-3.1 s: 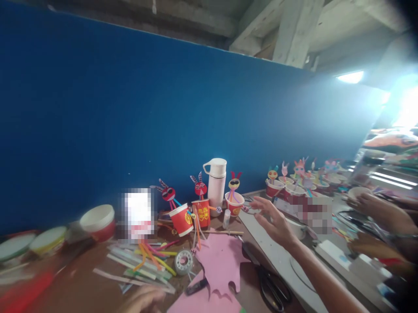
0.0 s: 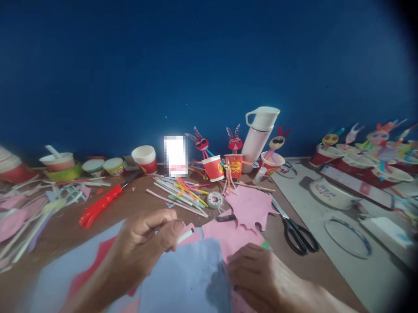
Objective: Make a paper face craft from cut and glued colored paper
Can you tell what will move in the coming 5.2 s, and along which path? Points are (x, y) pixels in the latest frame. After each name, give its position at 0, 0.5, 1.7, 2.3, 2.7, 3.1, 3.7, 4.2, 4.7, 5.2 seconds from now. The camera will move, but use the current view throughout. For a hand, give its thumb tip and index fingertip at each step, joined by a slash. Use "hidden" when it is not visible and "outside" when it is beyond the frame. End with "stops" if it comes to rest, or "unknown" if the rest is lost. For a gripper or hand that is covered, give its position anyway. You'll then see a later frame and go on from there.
white marker with black cap: (183, 237) (177, 238) (176, 239) (177, 240) (178, 239) (180, 238) (180, 238) (180, 238) (180, 238) (171, 245)
green and blue paper strip: (265, 247) (265, 247) (265, 247) (265, 247) (265, 247) (257, 242) (245, 263) stops
light blue paper sheet: (186, 278) (198, 281) (201, 280) (200, 282) (198, 281) (198, 280) (197, 285) (198, 284) (198, 280) (200, 282)
left hand: (181, 220)/(169, 252) (188, 260)/(193, 264) (189, 255)/(196, 243) (186, 257)/(193, 258) (182, 253)/(187, 253) (180, 251)/(185, 251) (180, 251)/(187, 251) (182, 252)/(189, 252) (184, 253)/(192, 252) (188, 272)/(201, 272)
right hand: (238, 278)/(229, 287) (229, 297)/(229, 304) (229, 291)/(230, 301) (230, 291)/(228, 299) (234, 279)/(228, 287) (237, 273)/(225, 276) (235, 277)/(231, 267) (235, 276)/(234, 267) (233, 265)/(235, 269) (229, 250)/(223, 242)

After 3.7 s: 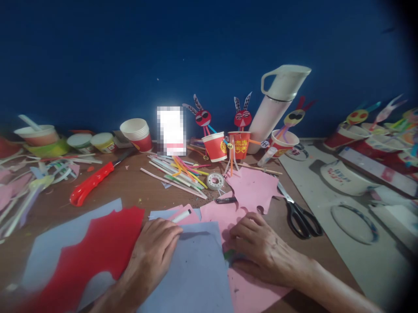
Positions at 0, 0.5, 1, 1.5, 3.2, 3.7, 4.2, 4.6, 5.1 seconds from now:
white marker with black cap: (176, 220) (176, 220) (176, 220) (165, 227) (162, 205) (164, 207) (162, 208) (153, 203) (133, 208)
green and blue paper strip: (245, 250) (245, 248) (246, 246) (245, 248) (252, 244) stops
light blue paper sheet: (192, 269) (193, 267) (192, 264) (195, 266) (187, 252) stops
left hand: (175, 233)/(182, 233) (177, 234)/(184, 235) (179, 235)/(187, 235) (183, 253)/(197, 255) (160, 216)/(164, 204) (155, 214)/(163, 201) (154, 214)/(160, 199) (147, 215)/(148, 198) (140, 206)/(146, 203)
right hand: (232, 259)/(229, 249) (232, 256)/(231, 249) (231, 247)/(233, 250) (227, 233)/(221, 225) unknown

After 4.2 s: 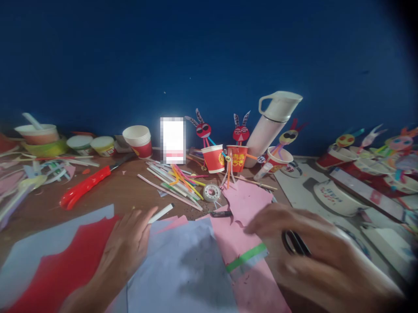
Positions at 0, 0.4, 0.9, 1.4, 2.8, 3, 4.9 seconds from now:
white marker with black cap: (155, 217) (148, 212) (126, 216) (135, 236) (148, 240) (147, 237) (141, 213)
pink paper with scalloped cut edges: (248, 200) (248, 200) (246, 198) (239, 209) (173, 260) (173, 256) (173, 249)
left hand: (147, 224)/(155, 207) (141, 224)/(143, 206) (134, 214)/(140, 211) (157, 230)/(155, 238) (152, 238)/(161, 221) (152, 236)/(160, 221) (135, 217)/(140, 206)
right hand: (265, 241)/(254, 228) (247, 223)/(243, 208) (257, 211)/(255, 216) (261, 230)/(249, 229) (176, 306)/(175, 298) (172, 309)/(174, 293) unknown

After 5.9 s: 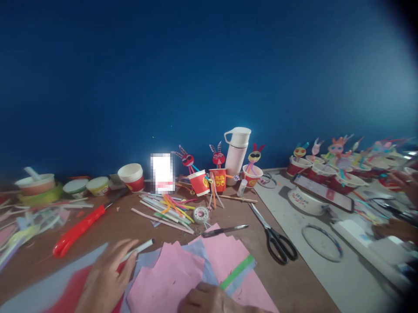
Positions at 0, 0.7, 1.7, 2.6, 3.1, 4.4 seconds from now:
white marker with black cap: (136, 251) (138, 250) (140, 248) (113, 260) stops
pink paper with scalloped cut edges: (168, 278) (168, 278) (168, 278) (168, 278) (168, 278) (163, 309)
bunch of orange and pink straws: (214, 194) (214, 194) (219, 202) (145, 269) (133, 270) (104, 254)
small round pink paper piece with black marks: hidden hidden (220, 218) outside outside outside
left hand: (135, 254)/(137, 242) (135, 255)/(137, 246) (134, 256)/(136, 249) (158, 264)/(158, 289) (140, 254)/(147, 273) (107, 246)/(116, 245)
right hand: outside (219, 206)/(218, 211) (222, 199)/(224, 196) (165, 277)/(167, 287) (167, 290)/(162, 306) (168, 251)/(165, 258)

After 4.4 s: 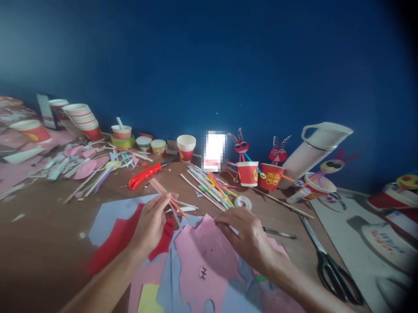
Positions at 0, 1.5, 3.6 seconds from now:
pink paper with scalloped cut edges: (206, 263) (209, 244) (209, 244)
bunch of orange and pink straws: (168, 199) (174, 205) (185, 214)
small round pink paper piece with black marks: (203, 273) (226, 233) hidden
left hand: (173, 195)/(175, 197) (179, 199)/(181, 205) (192, 210)/(191, 213)
right hand: (218, 221)/(214, 225) (232, 227)/(224, 230) (255, 194)/(248, 196)

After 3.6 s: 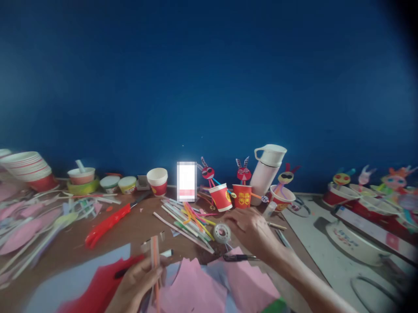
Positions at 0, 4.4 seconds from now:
bunch of orange and pink straws: (155, 268) (248, 276)
left hand: (162, 262)/(165, 262) (163, 261)/(166, 273)
right hand: (228, 223)/(222, 226) (242, 263)/(247, 274)

